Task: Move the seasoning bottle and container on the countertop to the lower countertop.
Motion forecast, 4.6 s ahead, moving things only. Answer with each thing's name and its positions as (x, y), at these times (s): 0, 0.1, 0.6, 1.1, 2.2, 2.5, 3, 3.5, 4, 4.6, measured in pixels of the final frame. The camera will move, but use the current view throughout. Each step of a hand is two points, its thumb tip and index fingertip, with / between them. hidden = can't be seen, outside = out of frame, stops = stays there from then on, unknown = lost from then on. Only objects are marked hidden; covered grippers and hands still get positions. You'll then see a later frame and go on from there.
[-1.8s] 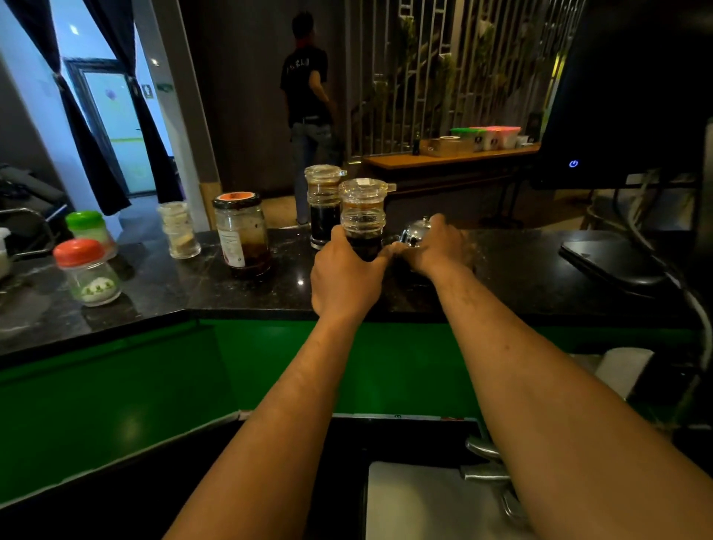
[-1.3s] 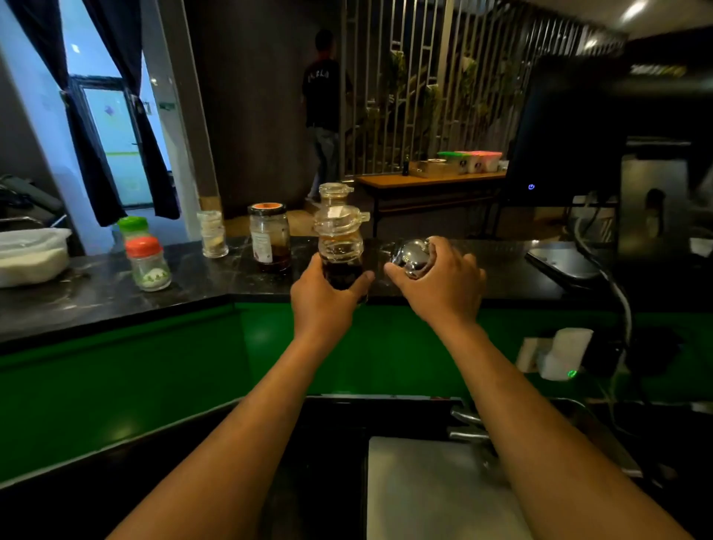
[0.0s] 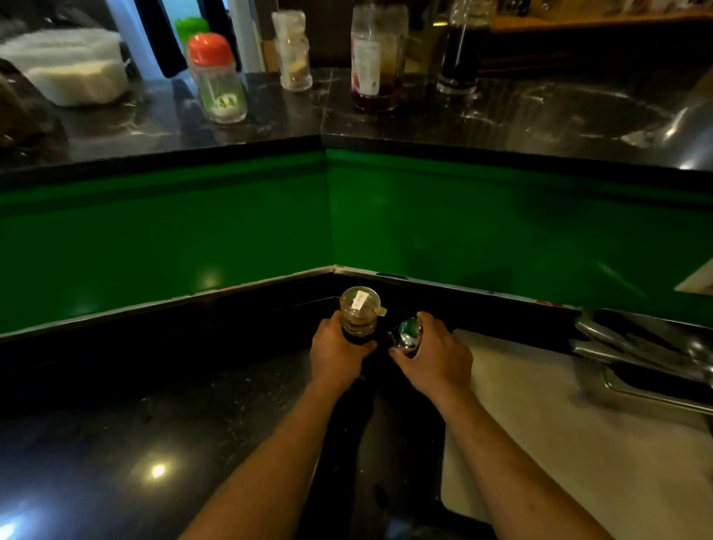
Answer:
glass jar with orange and black lid: (378, 58) (378, 58) (378, 58) (378, 58) (378, 58) (383, 28) (325, 134) (297, 340) (305, 349) (298, 352)
glass cruet of dark sauce: (463, 47) (463, 47) (463, 47) (463, 47) (463, 47) (466, 36) (472, 103) (373, 354) (371, 351) (367, 356)
left hand: (375, 345)/(354, 321) (378, 341)/(359, 319) (378, 343)/(352, 311) (362, 311)/(329, 248) (421, 54)/outside (414, 54)/outside (364, 152)/(308, 85) (319, 363)/(284, 313) (321, 370)/(294, 325) (306, 359)/(272, 319)
right hand: (390, 347)/(421, 312) (393, 342)/(419, 309) (394, 348)/(427, 307) (407, 288)/(432, 248) (448, 19)/outside (453, 28)/outside (437, 90)/outside (342, 368)/(385, 322) (351, 371)/(379, 330) (353, 369)/(392, 326)

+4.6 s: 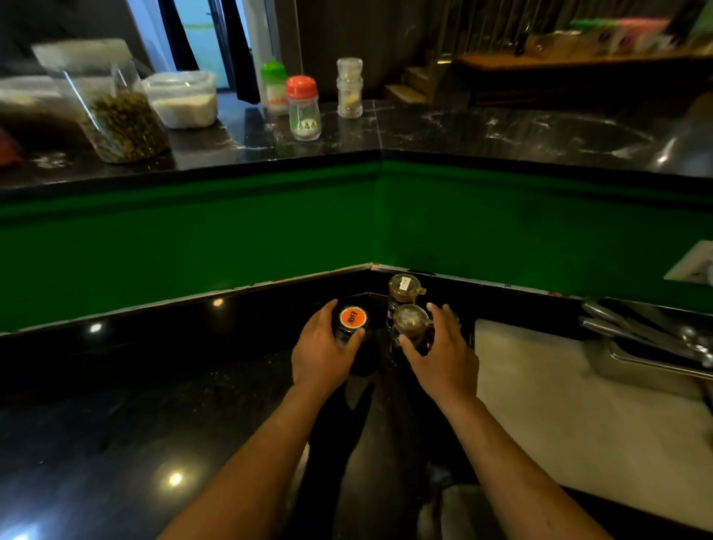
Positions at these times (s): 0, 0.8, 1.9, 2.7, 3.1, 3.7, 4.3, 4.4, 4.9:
shaker with red cap: (303, 108) (303, 108) (290, 114) (303, 356) stops
small clear spice grinder: (350, 88) (350, 88) (356, 98) (341, 363) (335, 364) (305, 376) stops
left hand: (362, 328)/(331, 298) (322, 80)/(285, 22) (308, 116)/(287, 80) (310, 365)/(303, 337) (312, 361)/(305, 335) (281, 324)/(272, 300) (152, 93)/(122, 33) (173, 79)/(146, 19) (219, 81)/(184, 46)
right hand: (402, 336)/(431, 303) (356, 107)/(367, 84) (341, 115)/(362, 73) (331, 374)/(346, 344) (327, 379)/(337, 354) (316, 330)/(324, 307) (201, 125)/(215, 84) (203, 100)/(216, 63) (250, 80)/(263, 37)

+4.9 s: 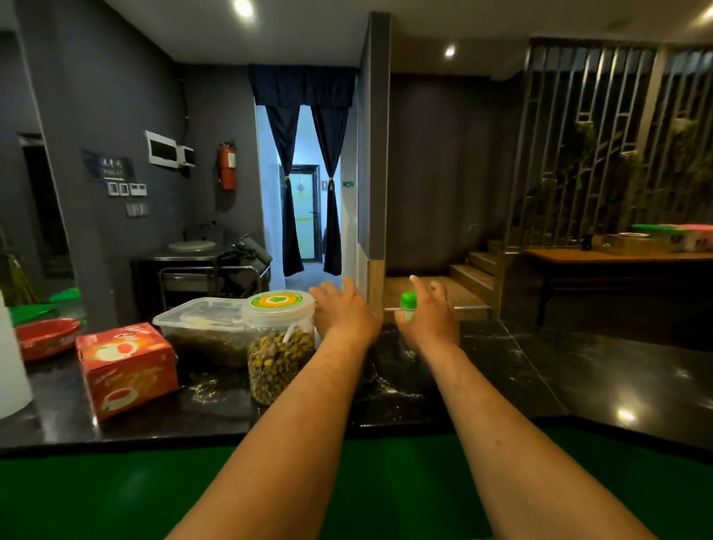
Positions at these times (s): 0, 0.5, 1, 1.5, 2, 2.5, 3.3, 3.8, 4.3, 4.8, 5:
small plastic tub of white powder: hidden (352, 315) (405, 348) outside outside outside outside stops
shaker with green cap: (409, 308) (409, 310) (473, 335) outside outside outside outside stops
rectangular plastic container with spoon: (204, 331) (204, 331) (204, 331) (204, 331) (204, 331) (204, 331) (204, 331) (199, 321) (245, 324) (259, 324) (258, 323)
round clear jar of dried buds: (278, 346) (278, 346) (278, 346) (278, 346) (278, 346) (278, 346) (278, 346) (307, 324) (323, 321) (328, 321) (329, 320)
left hand: (371, 313)/(345, 283) (372, 326)/(338, 300) (435, 369)/(397, 321) outside outside outside (189, 402)/(183, 359) (265, 347)/(261, 303) (229, 338)/(241, 331) (280, 352)/(254, 319) (275, 349)/(255, 326)
right hand: (397, 311)/(414, 276) (403, 316)/(409, 291) (458, 342)/(478, 305) outside outside outside (231, 392)/(275, 333) (277, 339)/(319, 295) (293, 335)/(336, 290) (300, 337)/(342, 289) (300, 335)/(341, 288)

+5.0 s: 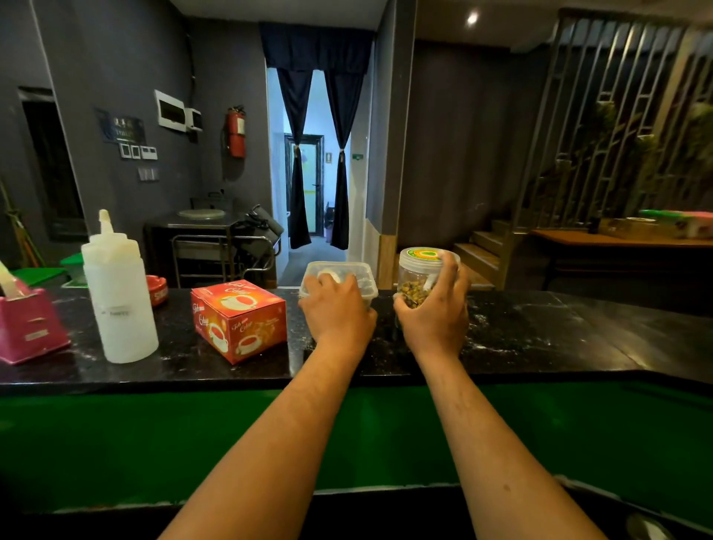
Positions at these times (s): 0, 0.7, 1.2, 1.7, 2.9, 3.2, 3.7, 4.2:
rectangular plastic container with spoon: (339, 285) (329, 371) outside outside outside stops
round clear jar of dried buds: (423, 283) (481, 387) outside outside hidden hidden hidden outside
white squeeze bottle: (118, 294) (118, 294) (118, 294) (118, 294) (118, 294) (123, 274) (119, 286) (89, 519)
red tea box: (238, 320) (238, 320) (238, 320) (238, 320) (238, 320) (221, 314) (212, 312) outside
left hand: (371, 308)/(348, 286) (366, 451)/(340, 384) outside outside (142, 347)/(111, 299) (143, 314)/(40, 262) (146, 320)/(110, 307) outside
right hand: (397, 295)/(442, 253) (434, 408)/(538, 365) outside outside (189, 344)/(243, 298) (206, 327)/(248, 279) (207, 319)/(253, 290) outside/(229, 530)

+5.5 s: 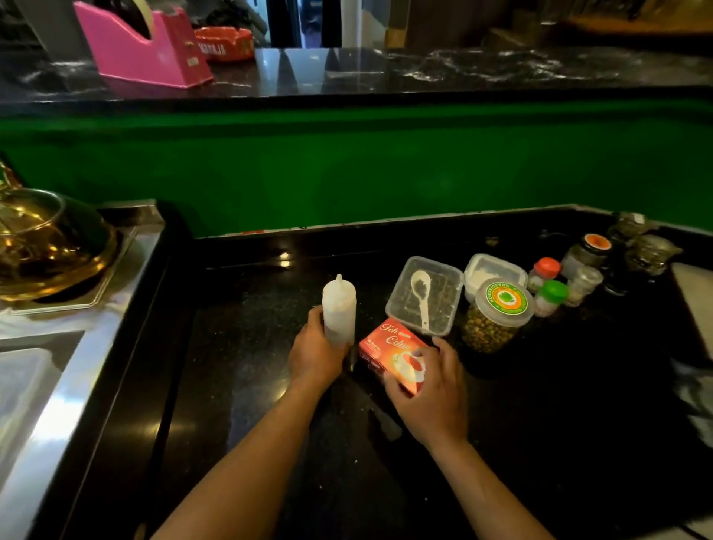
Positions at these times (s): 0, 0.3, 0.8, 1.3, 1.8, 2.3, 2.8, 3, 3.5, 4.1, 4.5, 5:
pink tape dispenser: (143, 45) (143, 45) (143, 45) (139, 37) (139, 35) (143, 38) (143, 32) (149, 100) (247, 327) (262, 350) (263, 351) (260, 360)
red round ashtray: (224, 45) (224, 45) (224, 45) (212, 33) (220, 47) (238, 61) (264, 75) (289, 131) (332, 344) (320, 384) stops
left hand: (349, 341)/(323, 309) (302, 311)/(286, 285) (197, 122)/(155, 78) (165, 16)/outside (160, 11)/(162, 27) (172, 44)/(141, 22) (171, 66)/(123, 45) (178, 144)/(119, 127) (275, 366)/(243, 377) (271, 385)/(252, 379) (266, 394)/(249, 384) (291, 420)/(270, 375)
right hand: (386, 375)/(414, 350) (373, 292)/(387, 266) (241, 121)/(250, 82) (218, 40)/(222, 8) (209, 51)/(231, 36) (220, 69)/(248, 46) (231, 97)/(266, 88) (257, 161)/(292, 154) (318, 392)/(340, 367) (305, 415)/(319, 393) (301, 414)/(316, 399) (335, 413)/(345, 375)

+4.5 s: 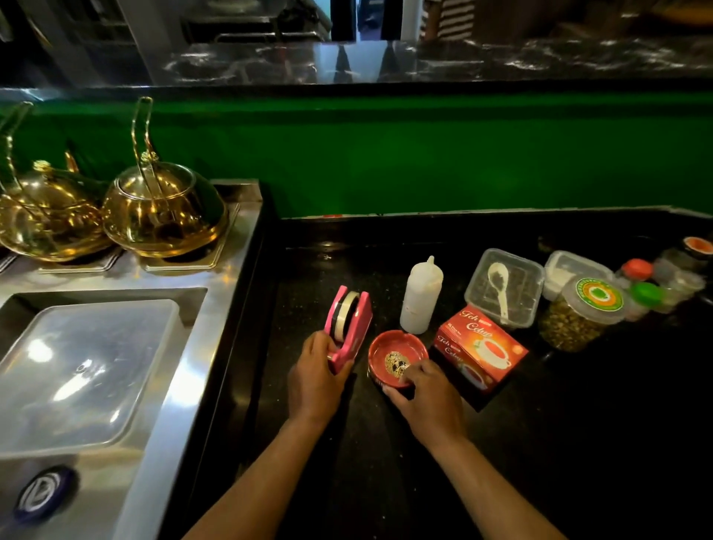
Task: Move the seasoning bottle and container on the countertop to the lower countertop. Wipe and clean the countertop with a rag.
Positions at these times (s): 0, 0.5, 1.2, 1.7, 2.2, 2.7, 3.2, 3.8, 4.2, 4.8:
left hand: (351, 364)/(339, 353) (383, 388)/(363, 345) outside outside outside outside outside outside outside outside
right hand: (384, 387)/(396, 375) (424, 387)/(432, 353) outside outside outside outside outside outside outside outside

